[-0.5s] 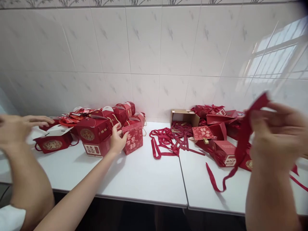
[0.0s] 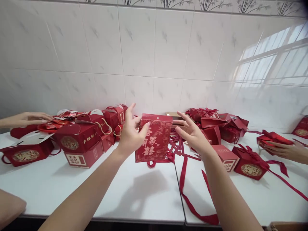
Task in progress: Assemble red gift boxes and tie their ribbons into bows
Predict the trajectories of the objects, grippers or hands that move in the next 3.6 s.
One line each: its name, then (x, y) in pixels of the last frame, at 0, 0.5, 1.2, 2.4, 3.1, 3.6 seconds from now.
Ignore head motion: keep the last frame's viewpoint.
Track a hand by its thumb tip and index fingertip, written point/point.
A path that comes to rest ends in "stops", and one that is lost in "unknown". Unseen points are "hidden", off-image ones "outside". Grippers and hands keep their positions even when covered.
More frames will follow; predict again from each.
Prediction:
red floral tapered gift box: (154, 138) (156, 126) (136, 121) stops
left hand: (150, 124)/(135, 104) (156, 109)/(156, 106) (132, 104)/(131, 105) stops
right hand: (177, 128)/(178, 113) (166, 113)/(168, 116) (162, 137)/(164, 136) (163, 135)/(163, 134) (178, 138)/(180, 136) (164, 140)/(165, 139)

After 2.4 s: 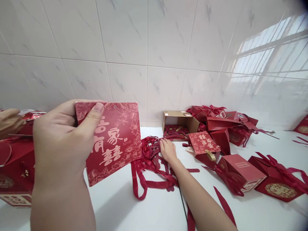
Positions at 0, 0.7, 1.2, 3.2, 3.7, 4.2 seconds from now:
right hand: (161, 142)/(160, 139) (180, 144)/(182, 141) (163, 148)/(164, 146) (180, 133)/(181, 132) stops

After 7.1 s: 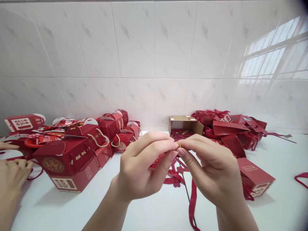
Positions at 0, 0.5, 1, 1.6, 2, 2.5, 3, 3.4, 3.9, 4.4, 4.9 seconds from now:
red floral tapered gift box: (156, 160) (156, 160) (156, 160) (156, 160) (156, 160) (156, 160) (153, 150) (154, 140) (171, 149) (173, 146) (175, 148)
small gold fastener: (179, 146) (177, 146) (176, 142) (186, 135) (179, 140) (178, 140) hidden hidden hidden hidden hidden
left hand: (170, 151)/(179, 149) (170, 146)/(177, 149) (169, 140)/(174, 144) (169, 136)/(171, 135) (172, 138)/(174, 137) (174, 144)/(182, 143) (149, 142)/(148, 135) (152, 129)/(148, 124) (162, 132)/(160, 134) (163, 142)/(166, 139) (165, 153)/(166, 152)
right hand: (180, 152)/(173, 152) (181, 150)/(172, 149) (180, 147)/(175, 139) (185, 138)/(184, 138) (180, 142)/(177, 142) (178, 143)/(177, 131) (190, 138)/(187, 133) (180, 137)/(177, 135) (177, 142)/(173, 142) (181, 145)/(174, 150) (182, 154)/(176, 163)

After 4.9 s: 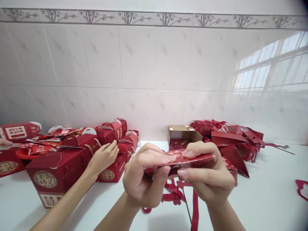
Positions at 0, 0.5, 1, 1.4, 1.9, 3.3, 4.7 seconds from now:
red floral tapered gift box: (178, 162) (182, 163) (186, 153) (182, 169) (173, 175) (183, 172) (184, 163)
flat red handle strap: hidden hidden hidden (154, 149) (156, 164) (164, 203) (159, 177)
small gold fastener: hidden (184, 166) (182, 161) (181, 158) (179, 179) (187, 184) hidden
left hand: (168, 167)/(169, 166) (171, 168)/(178, 167) (170, 155)/(165, 157) (141, 141)/(135, 133) (162, 158)/(173, 149) (176, 187)/(190, 186) (175, 166)/(171, 144)
right hand: (185, 168)/(179, 178) (184, 163)/(208, 141) (194, 140)/(203, 139) (184, 160)/(189, 159) (183, 182)/(186, 179) (188, 183)/(196, 187) (182, 175)/(185, 174)

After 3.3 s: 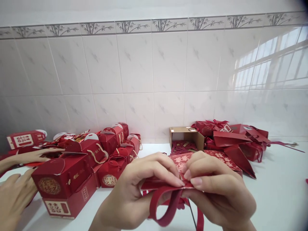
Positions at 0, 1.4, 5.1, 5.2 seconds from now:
red floral tapered gift box: (179, 175) (179, 166) hidden hidden
long red ribbon: (200, 220) (200, 220) (216, 196) (214, 201)
flat red handle strap: (160, 207) (156, 181) hidden hidden
left hand: (173, 191)/(186, 189) (171, 169)/(167, 147) (147, 180)/(152, 178) (148, 177)/(154, 170)
right hand: (185, 186)/(191, 189) (179, 178)/(181, 177) (227, 139)/(221, 136) (208, 136)/(208, 134)

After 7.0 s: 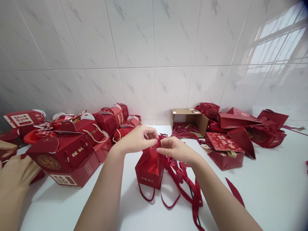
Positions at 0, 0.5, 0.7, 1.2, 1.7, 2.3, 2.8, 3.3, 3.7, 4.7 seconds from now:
long red ribbon: (185, 180) (195, 149) (201, 158) outside outside outside outside outside outside outside
red petal-top gift box with cord: (150, 169) (150, 171) (153, 176) (168, 216) outside outside outside (179, 229) (180, 223) outside
left hand: (156, 143)/(156, 145) (145, 162)/(147, 156) (146, 160)/(149, 159) (147, 193)/(151, 174) (154, 222)/(160, 194) unknown
right hand: (157, 149)/(157, 153) (245, 124)/(233, 122) (251, 129)/(247, 125) (159, 190)/(171, 200) (162, 201)/(176, 212) (199, 192)/(192, 179) (196, 204)/(193, 195) (222, 196)/(223, 205) (221, 203)/(220, 211) (227, 192)/(222, 190)

